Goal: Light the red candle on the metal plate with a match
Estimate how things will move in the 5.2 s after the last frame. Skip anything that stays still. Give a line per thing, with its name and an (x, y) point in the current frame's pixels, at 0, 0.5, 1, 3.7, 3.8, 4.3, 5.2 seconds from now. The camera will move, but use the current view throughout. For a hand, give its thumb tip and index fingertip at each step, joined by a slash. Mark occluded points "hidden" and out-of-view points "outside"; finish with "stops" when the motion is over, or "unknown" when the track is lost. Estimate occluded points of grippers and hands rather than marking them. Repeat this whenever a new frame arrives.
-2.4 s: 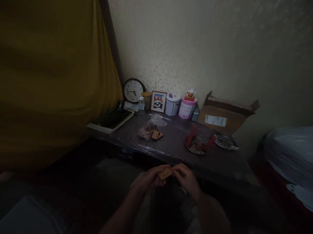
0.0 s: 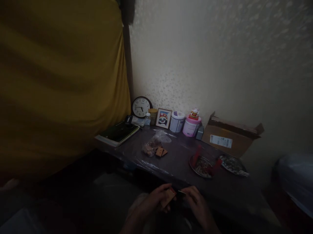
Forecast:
small brown matchbox: (168, 197) (168, 199) (167, 198) (169, 196) (169, 196) (168, 195) (177, 189)
wooden matchstick: (182, 192) (183, 188) (185, 184) (173, 199) (173, 198) (177, 194) (184, 186)
left hand: (168, 193)/(171, 185) (167, 195)/(171, 185) (165, 191)/(170, 190) (165, 192)/(170, 189) (166, 193)/(170, 190) (166, 195)/(170, 189) (174, 192)/(176, 183)
right hand: (186, 193)/(181, 193) (182, 193)/(183, 194) (182, 190)/(183, 194) (174, 200)/(173, 205) (174, 200)/(173, 204) (180, 198)/(179, 201) (192, 194)/(186, 186)

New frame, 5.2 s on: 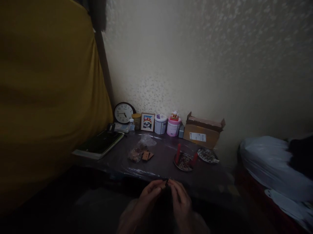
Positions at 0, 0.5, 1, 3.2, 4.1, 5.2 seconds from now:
small brown matchbox: (162, 187) (160, 184) (160, 183) (150, 187) stops
wooden matchstick: (167, 183) (166, 181) (166, 180) (187, 161) (188, 157) (184, 145)
left hand: (159, 190)/(161, 182) (160, 185)/(162, 179) (160, 184)/(162, 180) (146, 187)/(150, 182) stops
right hand: (173, 188)/(169, 183) (172, 186)/(169, 182) (172, 186)/(169, 182) (193, 163)/(197, 159) (193, 157)/(193, 157) (188, 146)/(189, 147)

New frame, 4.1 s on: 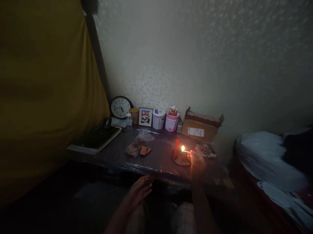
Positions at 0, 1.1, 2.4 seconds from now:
wooden matchstick: (186, 151) (183, 140) (182, 140)
right hand: (191, 152)/(191, 152) (187, 142)/(187, 142) (185, 140)/(186, 141)

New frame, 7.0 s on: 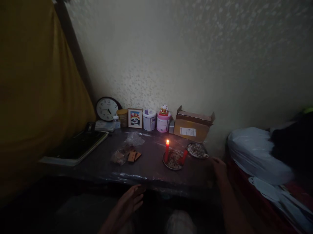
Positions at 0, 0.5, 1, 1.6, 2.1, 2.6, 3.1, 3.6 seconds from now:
small brown matchbox: (140, 190) (141, 190) (143, 190) (144, 191) (143, 194) stops
left hand: (133, 190)/(139, 185) (135, 189)/(141, 185) (135, 190)/(142, 186) (136, 193)/(141, 188) (136, 195)/(141, 189) (141, 197)/(144, 190) stops

